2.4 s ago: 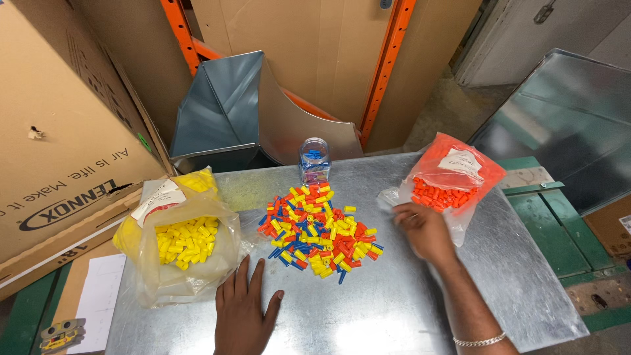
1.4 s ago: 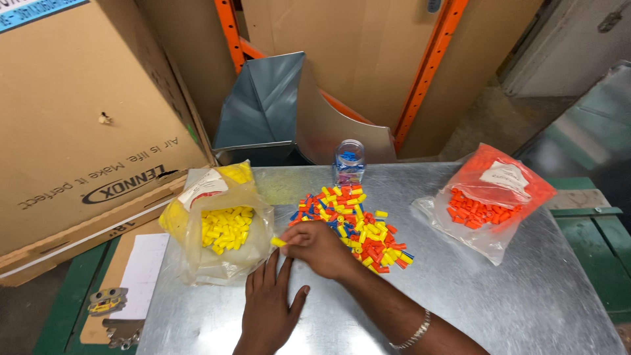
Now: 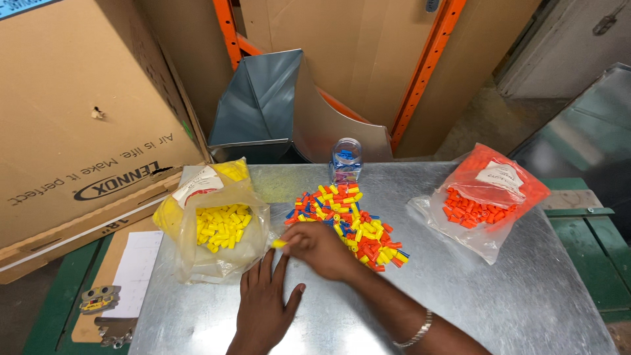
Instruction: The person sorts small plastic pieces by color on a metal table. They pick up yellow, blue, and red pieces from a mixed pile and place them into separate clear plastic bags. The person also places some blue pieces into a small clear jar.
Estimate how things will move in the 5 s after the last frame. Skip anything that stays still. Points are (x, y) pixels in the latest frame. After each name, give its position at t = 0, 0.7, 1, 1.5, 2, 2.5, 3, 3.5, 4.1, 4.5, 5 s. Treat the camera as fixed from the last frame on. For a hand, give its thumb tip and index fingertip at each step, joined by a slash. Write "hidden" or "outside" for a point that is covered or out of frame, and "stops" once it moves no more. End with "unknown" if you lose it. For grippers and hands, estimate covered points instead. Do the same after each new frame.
yellow plastic piece: hidden hidden (357, 198) (351, 199) (230, 256) (232, 251) stops
right hand: (281, 250)/(281, 245) (346, 195)/(341, 193) (362, 201)/(354, 193) (355, 203)/(352, 198) (244, 264)/(238, 245) (388, 262)/(396, 233) (340, 266)/(364, 219) (357, 238)/(365, 193) (386, 226)/(386, 215) (376, 221)/(376, 217) (403, 220)/(399, 215)

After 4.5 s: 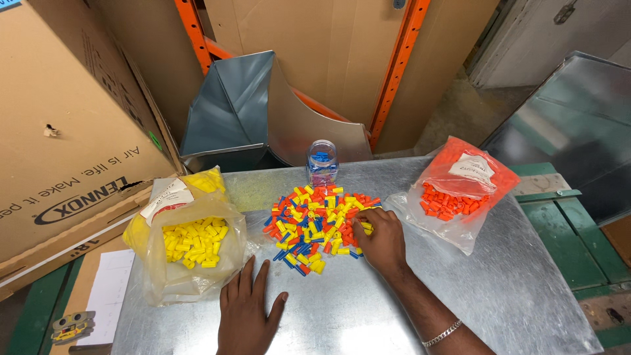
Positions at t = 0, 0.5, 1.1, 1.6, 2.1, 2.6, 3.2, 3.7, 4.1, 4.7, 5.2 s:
red plastic piece: hidden (381, 252) (381, 252) (394, 238) hidden hidden hidden hidden hidden hidden hidden
yellow plastic piece: hidden hidden (376, 230) (376, 230) (376, 230) (376, 229) (309, 252) hidden hidden hidden hidden
yellow plastic piece: hidden hidden (376, 209) (376, 209) (376, 209) (376, 209) (376, 209) (376, 209) (376, 209) (374, 206) (245, 261)
right hand: (356, 221)/(356, 217) (382, 218)/(377, 213) (400, 233)/(395, 230) (392, 244)/(387, 234) (485, 214)/(478, 204) (380, 236)/(378, 225) (313, 255)/(311, 254) (270, 241)/(267, 239) (386, 212)/(386, 202) (372, 212)/(380, 206) (251, 270)/(253, 266)

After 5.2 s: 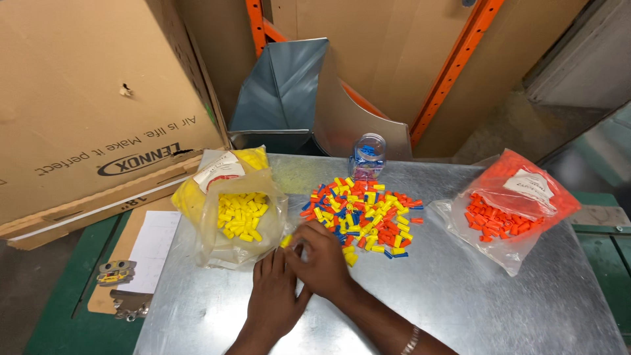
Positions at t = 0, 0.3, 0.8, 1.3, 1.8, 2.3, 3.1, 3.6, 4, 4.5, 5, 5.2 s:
red plastic piece: (417, 203) (417, 203) (417, 203) (422, 197) (483, 220) hidden hidden hidden hidden hidden hidden hidden
blue plastic piece: (417, 208) (417, 208) (417, 208) (417, 208) (417, 208) (416, 208) (386, 142) hidden hidden hidden hidden hidden
red plastic piece: hidden hidden hidden hidden hidden hidden (399, 195) (399, 195) (399, 194) (508, 219) hidden hidden
right hand: (288, 251)/(291, 247) (268, 231)/(263, 225) (428, 189)/(413, 191) (427, 198)/(421, 197) (471, 213)/(467, 203) (423, 207)/(417, 206) (389, 149)/(384, 135) (408, 193)/(396, 185) (399, 195)/(390, 188) (501, 219)/(497, 216) (417, 226)/(415, 217) (422, 228)/(415, 219)

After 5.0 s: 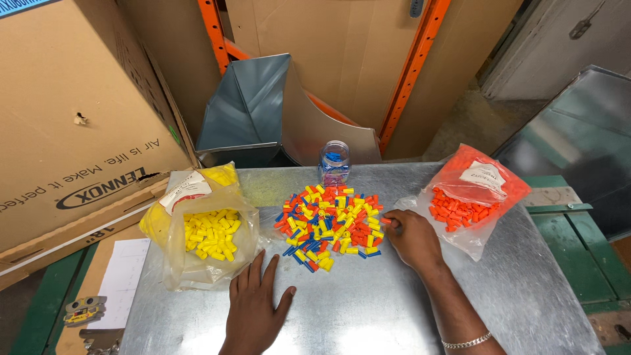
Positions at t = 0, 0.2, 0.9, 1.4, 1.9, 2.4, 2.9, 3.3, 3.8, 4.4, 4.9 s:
red plastic piece: (385, 221) (386, 223) (462, 204) hidden hidden hidden hidden hidden hidden hidden hidden
red plastic piece: hidden hidden (378, 206) (382, 202) (410, 211) hidden hidden hidden hidden hidden hidden
yellow plastic piece: hidden hidden hidden hidden (376, 209) (376, 209) (383, 202) (267, 244) hidden hidden hidden
red plastic piece: hidden hidden hidden hidden hidden hidden hidden hidden hidden (376, 197) (382, 213)
right hand: (387, 225)/(384, 216) (392, 226)/(385, 218) (463, 210)/(460, 197) (385, 204)/(381, 195) (413, 213)/(411, 210) (406, 214)/(402, 205) (386, 206)/(387, 198) (270, 248)/(266, 241) (340, 205)/(336, 198) (382, 199)/(374, 195) (384, 222)/(381, 208)

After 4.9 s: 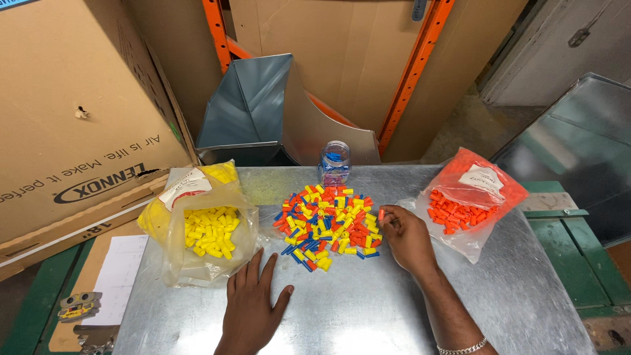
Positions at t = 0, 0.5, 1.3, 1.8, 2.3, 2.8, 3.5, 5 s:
red plastic piece: (382, 214) (444, 203) hidden hidden hidden hidden hidden hidden
red plastic piece: hidden hidden (369, 200) (371, 199) (251, 257) (339, 234) hidden hidden
right hand: (383, 222)/(380, 208) (447, 212)/(444, 192) (371, 205)/(365, 196) (367, 202)/(368, 194) (249, 265)/(244, 257) (335, 233)/(333, 244) (366, 205)/(364, 199) (254, 244)/(246, 237)

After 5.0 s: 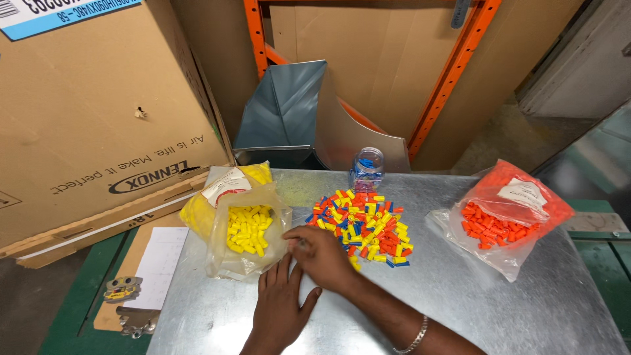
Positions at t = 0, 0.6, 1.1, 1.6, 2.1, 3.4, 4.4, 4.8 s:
red plastic piece: (398, 210) (399, 208) (412, 202) (491, 209) hidden hidden hidden hidden
right hand: (290, 243)/(282, 236) (405, 208)/(397, 202) (412, 206)/(408, 201) (501, 223)/(491, 203) (394, 200)/(390, 195) (426, 213)/(420, 209) (329, 222)/(324, 220) (280, 234)/(276, 229)

